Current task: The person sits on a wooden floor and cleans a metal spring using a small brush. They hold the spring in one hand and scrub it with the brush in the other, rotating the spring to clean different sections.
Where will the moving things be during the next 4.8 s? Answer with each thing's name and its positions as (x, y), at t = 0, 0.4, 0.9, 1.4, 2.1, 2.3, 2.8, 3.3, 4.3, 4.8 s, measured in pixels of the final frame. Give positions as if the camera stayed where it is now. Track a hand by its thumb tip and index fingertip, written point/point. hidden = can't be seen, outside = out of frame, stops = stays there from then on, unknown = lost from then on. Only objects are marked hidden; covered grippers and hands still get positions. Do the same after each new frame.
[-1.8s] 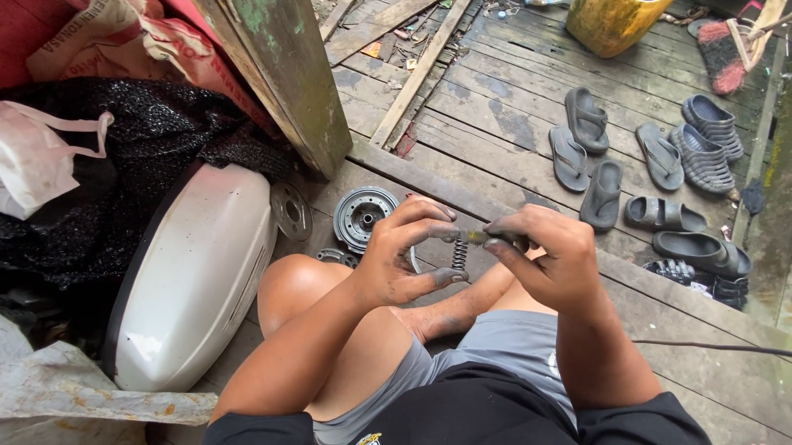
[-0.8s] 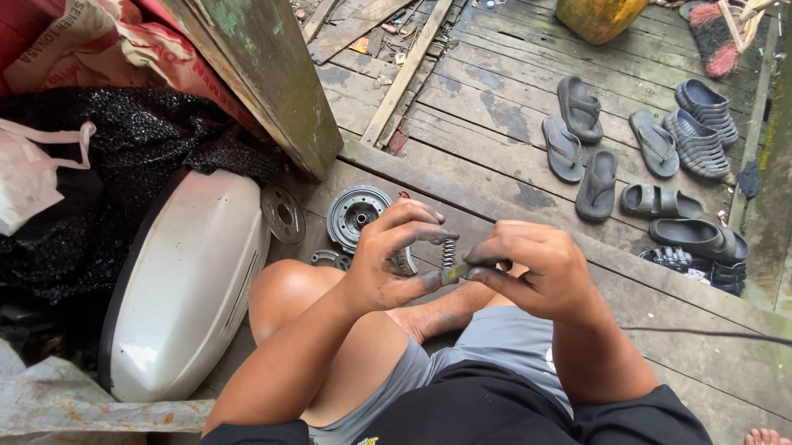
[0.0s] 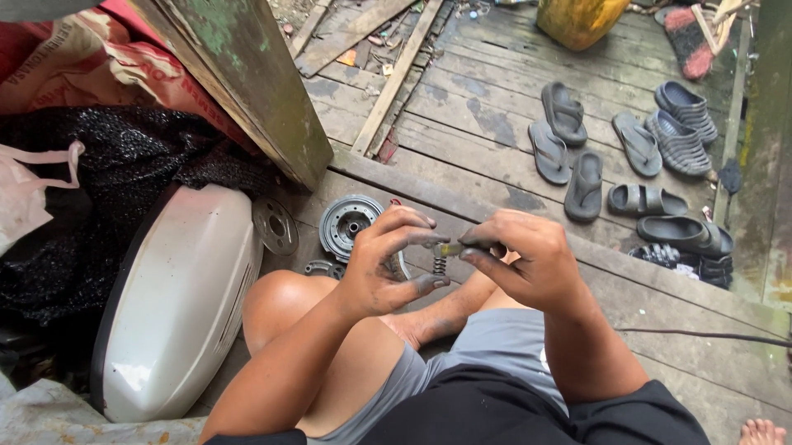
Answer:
small yellow and black brush: (475, 248) (477, 246) (472, 271) (474, 271) (482, 250) (480, 249) (472, 267) (482, 255) (485, 253) (482, 279)
right hand: (461, 247)/(462, 243) (464, 246)/(466, 241) (451, 271)/(454, 265) (453, 271)/(459, 269) (470, 251)/(470, 245) (462, 249)/(465, 244) (458, 267)/(460, 263) (455, 265)/(451, 256) (468, 254)/(474, 250) (456, 284)/(464, 282)

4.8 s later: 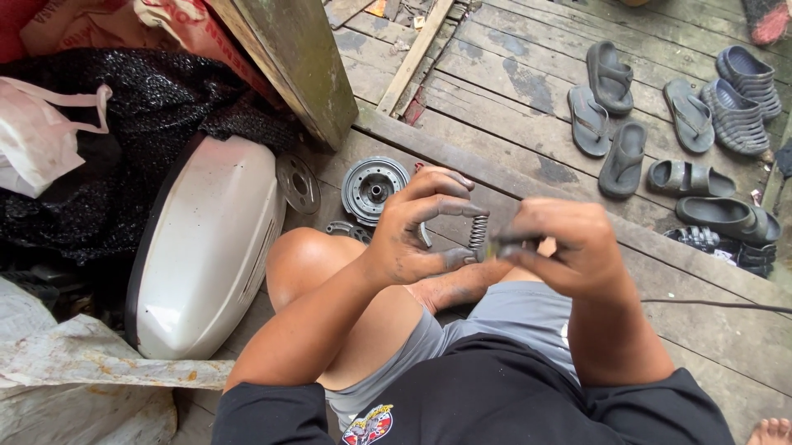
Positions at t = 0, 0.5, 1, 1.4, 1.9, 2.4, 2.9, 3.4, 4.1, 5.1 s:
small yellow and black brush: (516, 245) (510, 235) (516, 211) (508, 235) (513, 216) (506, 243) (512, 229) (509, 248) (513, 225) (510, 223)
right hand: (487, 248)/(495, 247) (486, 235)/(489, 231) (496, 216)/(501, 212) (484, 238)/(493, 237) (493, 222)/(495, 218) (484, 245)/(489, 238) (494, 230)/(497, 230) (486, 251)/(491, 250) (496, 228)/(498, 218) (478, 232)/(474, 224)

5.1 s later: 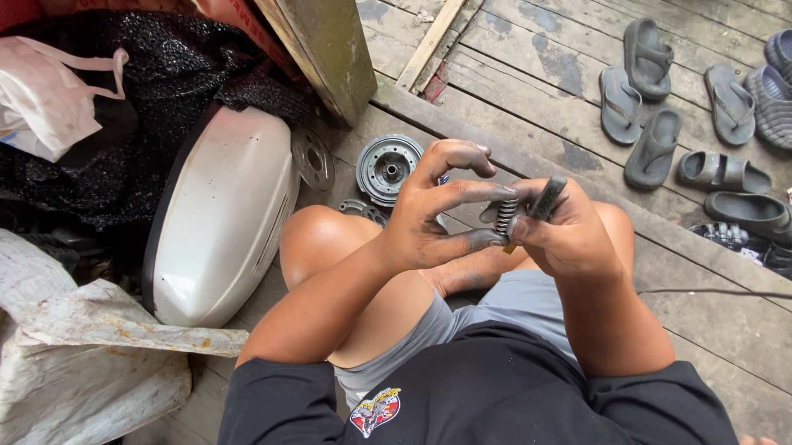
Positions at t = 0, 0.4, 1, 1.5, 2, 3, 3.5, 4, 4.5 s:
metal coil spring: (505, 218) (496, 209) (498, 229) (495, 232) (499, 241) (499, 230) (501, 232) (501, 236) (502, 227)
small yellow and black brush: (537, 211) (537, 198) (534, 239) (549, 210) (531, 261) (550, 201) (559, 213) (551, 248) (557, 181)
left hand: (504, 235)/(506, 194) (497, 224)/(493, 187) (497, 249)/(498, 206) (495, 247)/(496, 208) (499, 257)/(495, 222) (494, 247)/(499, 208) (496, 245)/(499, 209) (501, 252)/(504, 214) (495, 241)/(505, 208)
right hand: (503, 220)/(498, 211) (544, 211)/(541, 186) (512, 244)/(517, 241) (534, 213)/(542, 207) (520, 262)/(517, 260) (545, 198)/(541, 201) (541, 213)/(547, 205) (521, 266)/(529, 260) (530, 196)/(542, 187)

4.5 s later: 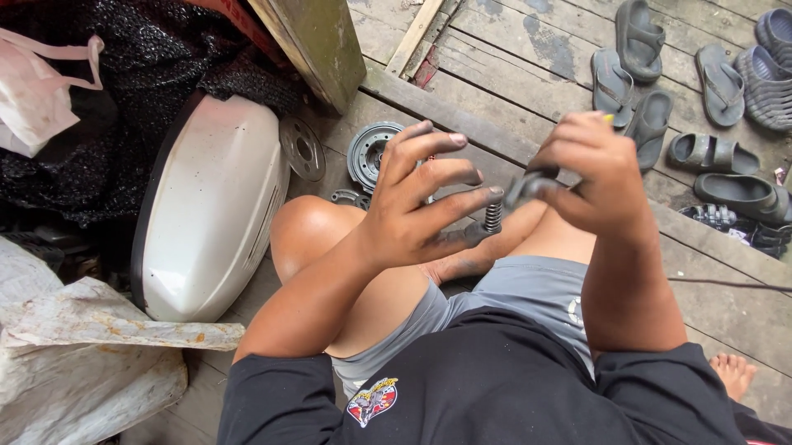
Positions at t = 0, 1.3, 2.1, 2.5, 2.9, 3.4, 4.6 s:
metal coil spring: (493, 215) (496, 218) (498, 214) (498, 218) (492, 210) (492, 210) (491, 232)
small yellow and black brush: (547, 167) (557, 191) (546, 184) (529, 195) (530, 204) (535, 215) (539, 234)
left hand: (486, 230)/(495, 196) (487, 227)/(499, 197) (494, 218)/(501, 194) (495, 222)/(501, 195) (495, 229)/(494, 186) (494, 230)/(493, 188) (496, 249)/(492, 212)
right hand: (520, 183)/(532, 173) (552, 247)/(507, 186) (547, 191)/(526, 196) (523, 193)/(517, 194) (516, 211)/(517, 207) (514, 216)/(516, 210) (512, 254)/(514, 242)

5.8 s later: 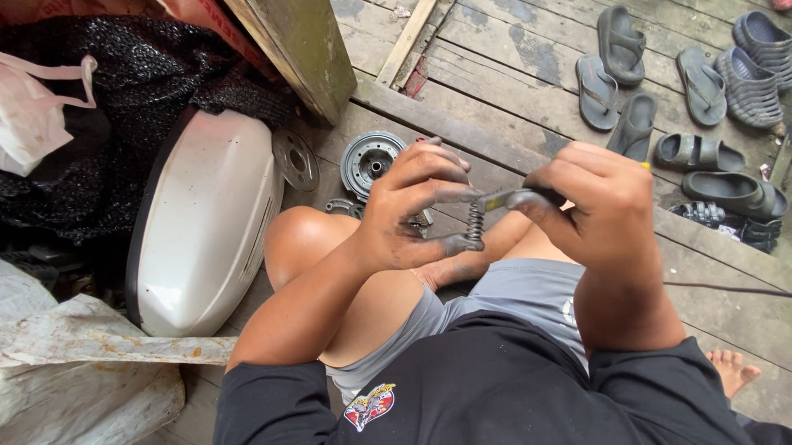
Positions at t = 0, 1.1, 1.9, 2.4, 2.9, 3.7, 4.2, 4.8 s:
metal coil spring: (475, 222) (480, 236) (470, 230) (471, 238) (465, 225) (477, 242) (478, 242) (479, 249)
small yellow and black brush: (548, 193) (540, 229) (537, 213) (534, 221) (525, 229) (541, 214) (546, 212) (549, 213)
left hand: (475, 241)/(472, 199) (479, 242)/(479, 214) (476, 249)/(471, 208) (471, 259)/(475, 215) (463, 241)/(468, 205) (483, 265)/(484, 221) (477, 262)/(481, 221) (482, 261)/(486, 225)
right hand: (515, 186)/(534, 189) (507, 247)/(499, 240) (509, 217)/(525, 207) (497, 238)/(509, 218) (495, 248)/(504, 225) (508, 231)/(519, 211) (513, 225)/(526, 204) (513, 229)/(526, 206)

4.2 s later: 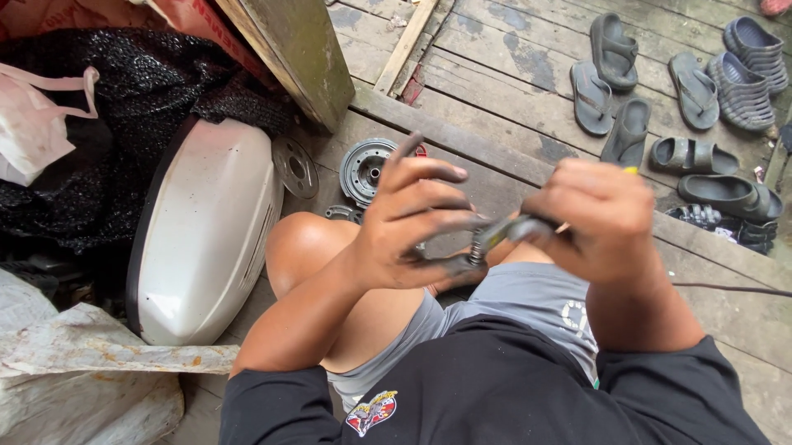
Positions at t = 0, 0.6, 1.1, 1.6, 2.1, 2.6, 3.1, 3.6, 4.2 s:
metal coil spring: (478, 246) (479, 253) (480, 250) (464, 238) (463, 242) (473, 248) (484, 262) (474, 246) (482, 255)
small yellow and black brush: (544, 216) (547, 217) (549, 224) (531, 240) (524, 242) (534, 228) (549, 224) (538, 235) (538, 226)
left hand: (477, 266)/(481, 225) (482, 264)/(485, 230) (478, 266)/(485, 229) (460, 260)/(464, 218) (458, 262)/(466, 221) (464, 260)/(475, 225) (480, 277)/(489, 236) (463, 255)/(476, 226) (478, 269)/(487, 231)
right hand: (512, 229)/(524, 209) (512, 234)/(524, 210) (502, 244)/(523, 219) (496, 264)/(504, 237) (490, 265)/(498, 240) (503, 248)/(508, 222) (519, 240)/(523, 220) (508, 254)/(509, 229) (509, 250)/(506, 225)

